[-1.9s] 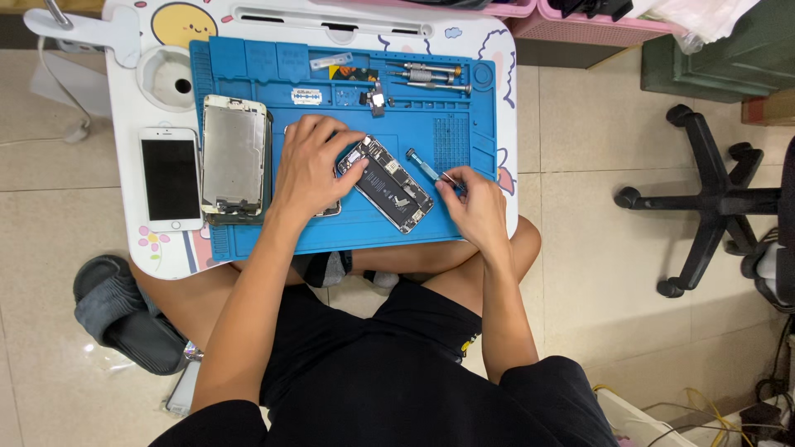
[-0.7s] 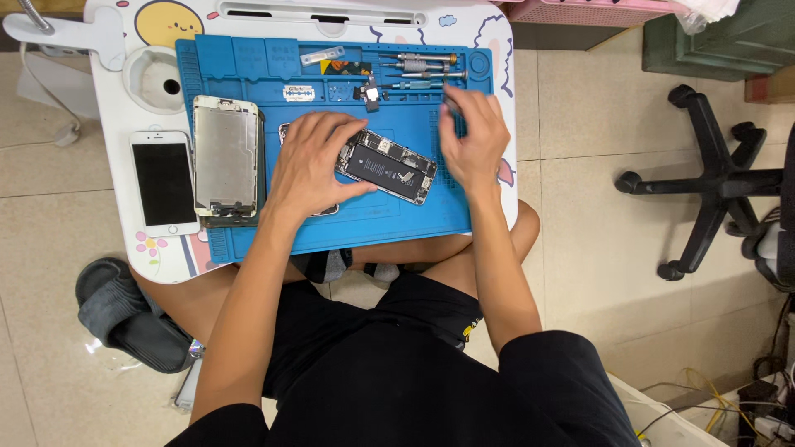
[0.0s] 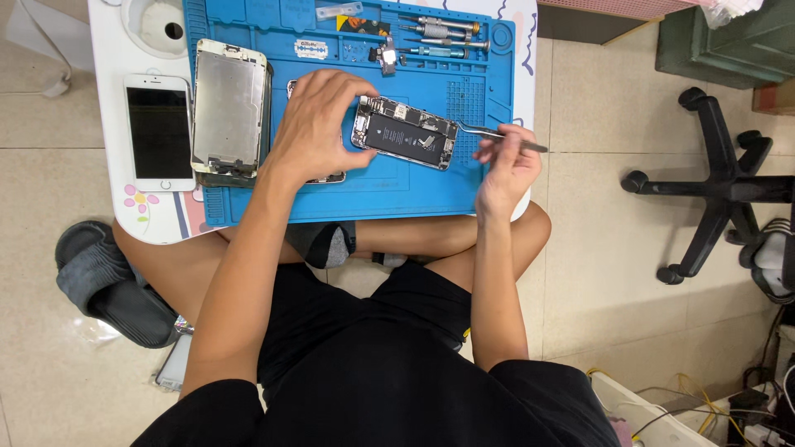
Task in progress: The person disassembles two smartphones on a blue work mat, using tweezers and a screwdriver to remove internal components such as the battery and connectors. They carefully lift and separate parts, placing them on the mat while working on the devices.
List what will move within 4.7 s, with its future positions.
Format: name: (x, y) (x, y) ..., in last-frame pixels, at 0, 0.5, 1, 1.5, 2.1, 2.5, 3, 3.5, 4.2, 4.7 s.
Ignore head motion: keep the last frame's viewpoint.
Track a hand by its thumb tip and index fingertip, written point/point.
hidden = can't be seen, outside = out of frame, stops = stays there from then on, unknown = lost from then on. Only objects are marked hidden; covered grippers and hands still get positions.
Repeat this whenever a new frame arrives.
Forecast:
curved metal tweezers: (503, 138) (436, 108) (417, 100) (412, 108) (410, 107) (411, 110) (420, 110) (397, 147) (445, 68) (446, 66)
small square silver cover plate: hidden hidden hidden hidden hidden hidden hidden (369, 125) (400, 56) (398, 57)
left hand: (374, 153)/(373, 97) (377, 156)/(375, 87) (384, 170)/(361, 99) stops
right hand: (515, 133)/(500, 129) (422, 105)/(420, 102) (402, 103)/(409, 94) (400, 108)/(405, 101) (398, 106)/(400, 102) (398, 110)/(401, 107) (406, 109)/(411, 108) (395, 159)/(395, 159) (436, 63)/(440, 62) (435, 60)/(440, 59)

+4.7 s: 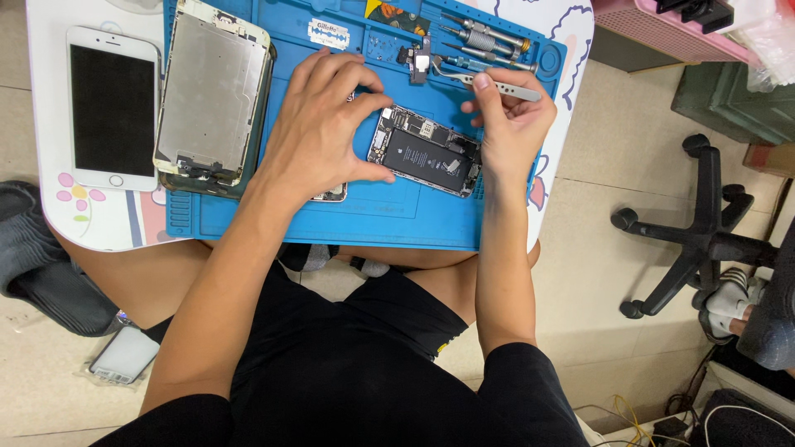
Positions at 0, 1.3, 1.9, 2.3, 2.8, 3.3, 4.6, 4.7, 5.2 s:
curved metal tweezers: (489, 84) (513, 131) (438, 162) (417, 162) (428, 161) (425, 158) (419, 150) stops
small square silver cover plate: (436, 61) (438, 94) stops
left hand: (394, 187)/(388, 102) (387, 203)/(390, 110) (388, 203)/(389, 108) (386, 204)/(388, 110) (388, 199)/(385, 110) stops
right hand: (479, 75)/(484, 74) (506, 127)/(514, 122) (425, 156)/(427, 150) (408, 166)/(411, 163) (421, 154)/(424, 155) (416, 150)/(417, 149) (407, 142)/(403, 138) (408, 144)/(405, 139) (409, 145)/(407, 143)

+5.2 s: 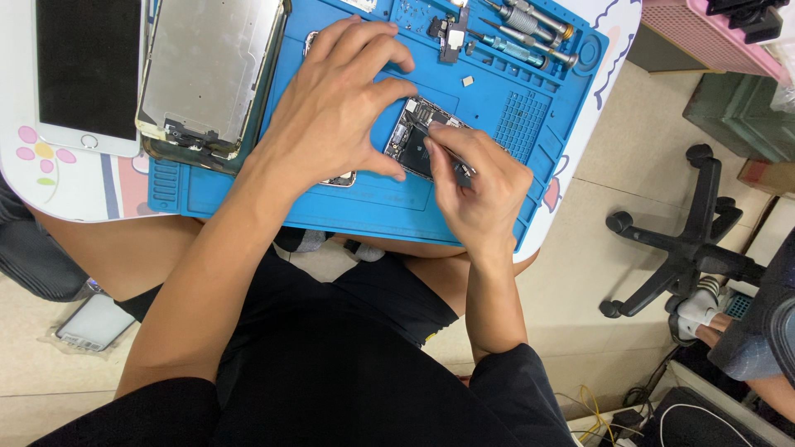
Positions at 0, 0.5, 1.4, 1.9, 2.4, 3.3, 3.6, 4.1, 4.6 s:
curved metal tweezers: (445, 148) (440, 145) (466, 140) (476, 46) (455, 37) (448, 163) (437, 158) (455, 149) (425, 165)
right hand: (433, 138)/(432, 136) (432, 136)/(425, 133) (446, 127)/(441, 126) (458, 37)/(452, 32) (442, 30)/(435, 32) (444, 157)/(443, 156) (434, 153)/(435, 149) (450, 143)/(450, 134) (421, 155)/(421, 149)

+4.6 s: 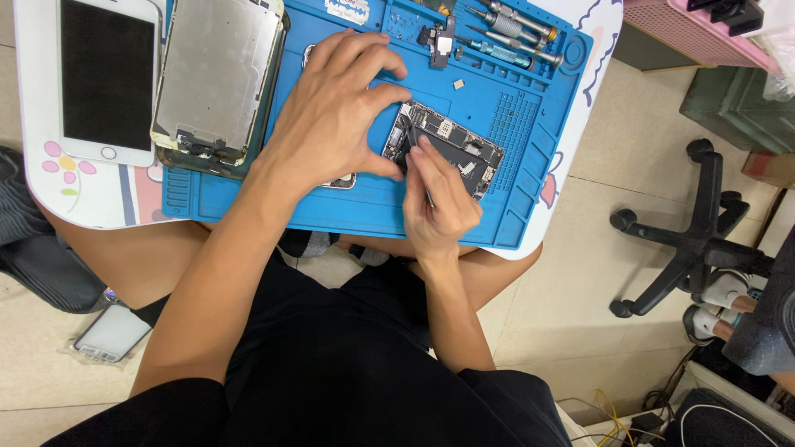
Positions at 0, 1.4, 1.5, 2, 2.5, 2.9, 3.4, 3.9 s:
curved metal tweezers: (420, 165) (402, 163) (401, 163) (430, 166) (450, 148) (438, 163) (443, 159) (445, 164)
left hand: (397, 177)/(401, 100) (390, 136)/(402, 98) (395, 139)/(401, 100) (402, 181)/(400, 98) (398, 186)/(400, 97) stops
right hand: (415, 156)/(415, 150) (405, 165)/(390, 152) (398, 164)/(392, 151) (424, 155)/(428, 136) (440, 141)/(439, 129) (432, 154)/(432, 139) stops

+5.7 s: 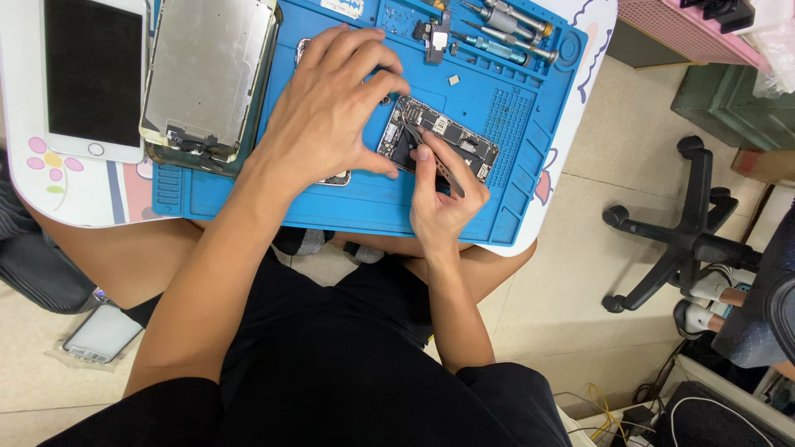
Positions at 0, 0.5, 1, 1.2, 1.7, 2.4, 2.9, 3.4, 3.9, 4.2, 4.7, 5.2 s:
curved metal tweezers: (434, 158) (452, 156) (455, 159) (453, 158) (455, 159) (456, 157) (459, 158) (458, 158) (458, 158) (467, 160) (527, 165) (520, 156)
small black camera module: (402, 99) (383, 96) (385, 99) (385, 100) (386, 104) (395, 75) (403, 52) (397, 54) (404, 60) stops
left hand: (393, 182)/(400, 89) (385, 116)/(399, 88) (387, 102)/(386, 90) (390, 109)/(391, 85) (389, 110)/(393, 95) (381, 80)/(408, 64) (404, 56)/(402, 51) (401, 58)/(393, 52) (403, 59)/(385, 56) (404, 57)/(384, 61) (399, 178)/(403, 94) (400, 177)/(405, 107)
right hand: (427, 148)/(428, 133) (444, 146)/(441, 136) (448, 148)/(444, 139) (447, 150)/(442, 141) (450, 148)/(445, 140) (450, 149)/(446, 139) (453, 149)/(448, 138) (451, 150)/(446, 139) (450, 149)/(445, 138) (460, 151)/(454, 140) (524, 160)/(530, 151) (521, 150)/(519, 142)

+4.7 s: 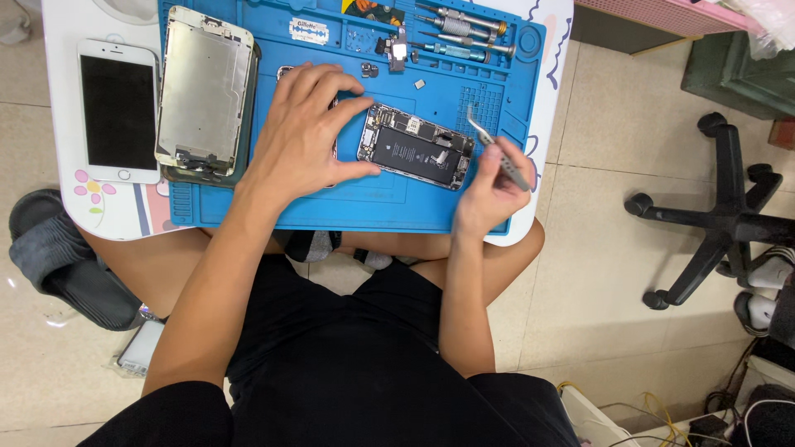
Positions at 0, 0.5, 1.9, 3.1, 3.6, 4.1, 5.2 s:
curved metal tweezers: (499, 151) (491, 144) (496, 138) (493, 138) stops
opened pink phone body with black battery: (307, 127) (307, 127) (307, 127) (310, 122) (308, 117) (305, 113) (300, 104)
left hand: (379, 176)/(369, 101) (381, 175)/(374, 112) (349, 94)/(362, 101) (326, 187)/(327, 170) (322, 176)/(315, 175) (317, 170)/(323, 162) (303, 165)/(310, 161)
right hand: (495, 147)/(501, 139) (490, 138)/(490, 131) (506, 143)/(494, 123) (501, 141)/(487, 122) (497, 139)/(484, 123) stops

